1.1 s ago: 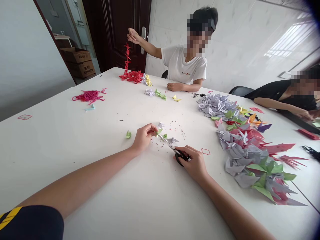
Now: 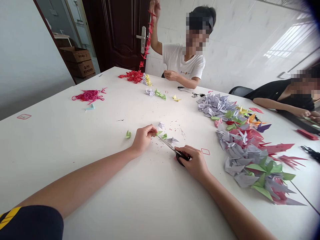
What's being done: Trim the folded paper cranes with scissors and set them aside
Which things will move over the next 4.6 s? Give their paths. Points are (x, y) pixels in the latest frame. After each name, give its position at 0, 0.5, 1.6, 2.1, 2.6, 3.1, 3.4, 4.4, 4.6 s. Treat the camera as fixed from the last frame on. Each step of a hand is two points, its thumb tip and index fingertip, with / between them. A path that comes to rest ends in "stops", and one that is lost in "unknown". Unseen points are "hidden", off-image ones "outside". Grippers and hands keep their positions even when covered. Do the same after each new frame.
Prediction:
black-handled scissors: (175, 150) (176, 149) (175, 149) (177, 147) (177, 147) (181, 142) (182, 142) (182, 143) (180, 144)
small green paper crane: (158, 133) (160, 136) (159, 131) (157, 131) (157, 130) (157, 127) (159, 92) stops
small green paper crane: (165, 137) (165, 137) (165, 137) (165, 137) (165, 137) (165, 137) (165, 137) (160, 135) (156, 137)
left hand: (152, 135)/(156, 135) (157, 136)/(163, 134) (157, 132)/(158, 131) (154, 133)/(154, 132) (154, 133)/(154, 132) (160, 127)/(158, 127) (163, 95)/(160, 86) (165, 132)/(154, 132) (162, 131)/(153, 129)
right hand: (180, 156)/(174, 151) (180, 154)/(175, 149) (180, 155)/(175, 149) (180, 154)/(177, 147) (180, 153)/(177, 147) (180, 149)/(180, 143) stops

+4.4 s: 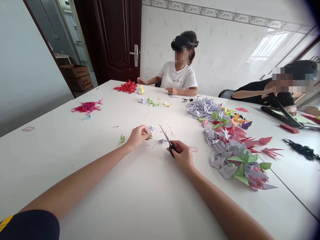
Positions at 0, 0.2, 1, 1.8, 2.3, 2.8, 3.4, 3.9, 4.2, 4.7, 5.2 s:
black-handled scissors: (170, 143) (168, 144) (166, 147) stops
left hand: (154, 134)/(145, 134) (151, 134)/(144, 132) (151, 133)/(150, 134) (149, 136)/(147, 137) (149, 133)/(149, 135) (149, 133)/(153, 132) (150, 132)/(148, 132) (151, 133)/(149, 133) stops
right hand: (168, 148)/(169, 143) (168, 149)/(168, 144) (167, 153)/(165, 148) stops

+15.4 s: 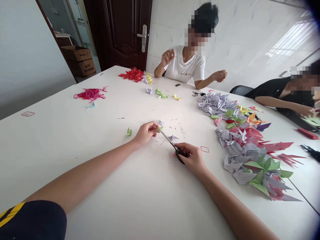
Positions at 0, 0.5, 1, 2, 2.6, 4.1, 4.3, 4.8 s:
black-handled scissors: (175, 147) (175, 146) (174, 147) (175, 147) (175, 148) (182, 141) (181, 141) (177, 144)
left hand: (161, 130)/(158, 130) (161, 128)/(158, 129) (160, 129)/(158, 130) (156, 130)/(158, 130) (154, 131)/(158, 132) (160, 130)/(160, 130) (160, 129)/(160, 128) (160, 128)/(158, 127)
right hand: (175, 153)/(174, 147) (176, 153)/(174, 146) (177, 153)/(174, 146) (178, 153)/(174, 146) (179, 153)/(174, 148) (180, 148)/(181, 145) (180, 146)/(182, 143) (179, 150)/(178, 145)

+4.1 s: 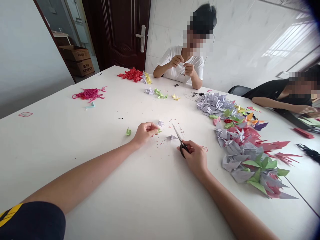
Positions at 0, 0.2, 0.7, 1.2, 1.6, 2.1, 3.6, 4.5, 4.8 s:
black-handled scissors: (181, 141) (180, 141) (176, 144) (175, 146) stops

